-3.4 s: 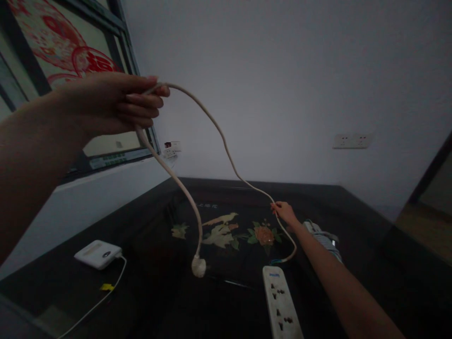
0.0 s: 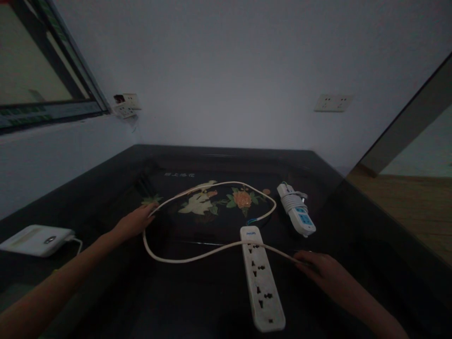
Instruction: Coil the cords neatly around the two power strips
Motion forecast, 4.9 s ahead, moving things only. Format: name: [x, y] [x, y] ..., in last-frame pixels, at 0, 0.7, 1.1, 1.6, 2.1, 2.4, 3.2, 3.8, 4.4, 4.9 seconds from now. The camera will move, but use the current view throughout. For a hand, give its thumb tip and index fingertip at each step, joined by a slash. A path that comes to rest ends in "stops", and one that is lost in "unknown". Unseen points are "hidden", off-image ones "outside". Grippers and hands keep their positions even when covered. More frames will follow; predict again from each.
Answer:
white Philips power strip with cream cord: [261, 277] [260, 276] [260, 276] [260, 276] [260, 276] [260, 275] [256, 274] [232, 205] [208, 196] [186, 172]
right hand: [296, 262]/[291, 266] [259, 214]/[256, 215] [263, 225]/[260, 222] [273, 212]/[265, 207] [271, 219]/[264, 215] [272, 219]/[264, 215] [251, 214]/[251, 216] [263, 169]/[256, 172] [232, 184]/[228, 179] [218, 187]/[214, 198]

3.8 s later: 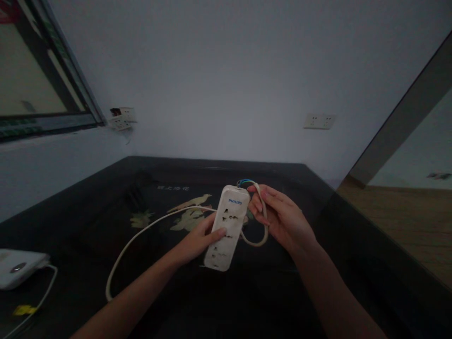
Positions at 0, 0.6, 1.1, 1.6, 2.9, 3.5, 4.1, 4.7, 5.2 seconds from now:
white Philips power strip with cream cord: [227, 227] [202, 219] [180, 193] [165, 193] [218, 216] [218, 215] [217, 221] [215, 225] [213, 223]
left hand: [228, 229]/[232, 217] [205, 215]/[212, 200] [178, 197]/[182, 184] [166, 197]/[169, 173] [193, 226]/[216, 211] [195, 230]/[214, 208] [217, 232]/[221, 215] [218, 232]/[221, 222] [213, 230]/[219, 222]
right hand: [257, 191]/[250, 193] [226, 208]/[222, 202] [213, 210]/[208, 220] [205, 217]/[214, 241] [247, 195]/[245, 193] [252, 195]/[248, 182] [241, 200]/[237, 200] [243, 200]/[244, 194] [251, 199]/[257, 197]

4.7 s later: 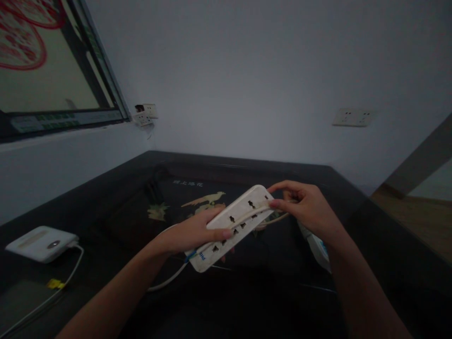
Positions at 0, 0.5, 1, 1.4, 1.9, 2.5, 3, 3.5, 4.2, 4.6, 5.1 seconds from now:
white Philips power strip with cream cord: [233, 227] [231, 224] [254, 248] [269, 255] [244, 222] [201, 182] [179, 171] [214, 198] [246, 263] [261, 251] [274, 301]
left hand: [237, 236]/[239, 224] [233, 233]/[238, 224] [249, 265]/[252, 248] [258, 290]/[259, 257] [234, 244]/[237, 222] [202, 185]/[202, 182] [185, 177]/[184, 174] [216, 210]/[210, 206] [235, 278]/[234, 263] [252, 277]/[248, 257] [267, 333]/[272, 303]
right hand: [266, 201]/[266, 194] [276, 201]/[282, 199] [285, 181]/[283, 191] [246, 203]/[249, 214] [232, 223]/[228, 224] [243, 207]/[249, 219] [256, 227]/[240, 214] [248, 237]/[246, 239] [261, 210]/[261, 214] [256, 204]/[258, 213] [249, 204]/[250, 210]

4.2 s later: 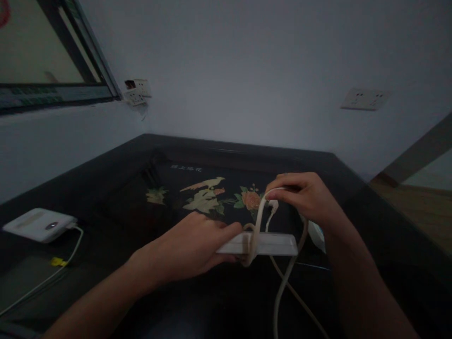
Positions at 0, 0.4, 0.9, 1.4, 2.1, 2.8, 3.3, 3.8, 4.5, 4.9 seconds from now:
white Philips power strip with cream cord: [247, 245] [263, 233] [275, 280] [277, 280] [220, 178] [162, 140] [185, 177] [220, 271] [257, 337] [207, 246]
left hand: [235, 258]/[234, 244] [254, 258]/[249, 239] [267, 309]/[272, 281] [269, 309]/[273, 277] [220, 183]/[222, 176] [170, 158]/[165, 156] [194, 187]/[190, 182] unknown
right hand: [265, 193]/[264, 198] [259, 188]/[260, 196] [252, 187]/[253, 193] [257, 187]/[257, 191] [242, 189]/[241, 200] [222, 242]/[215, 224] [278, 203]/[276, 215] [253, 150]/[254, 163] [279, 199]/[279, 209] [280, 233]/[275, 243]

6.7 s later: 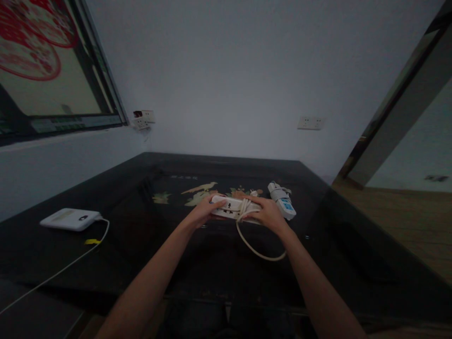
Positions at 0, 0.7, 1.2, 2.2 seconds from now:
white Philips power strip with cream cord: [235, 208] [232, 206] [218, 198] [210, 249]
left hand: [227, 200]/[227, 197] [225, 199]/[223, 198] [210, 194]/[207, 193] [188, 237]/[192, 230]
right hand: [243, 215]/[243, 198] [244, 214]/[245, 196] [255, 211]/[253, 213] [249, 180]/[249, 183]

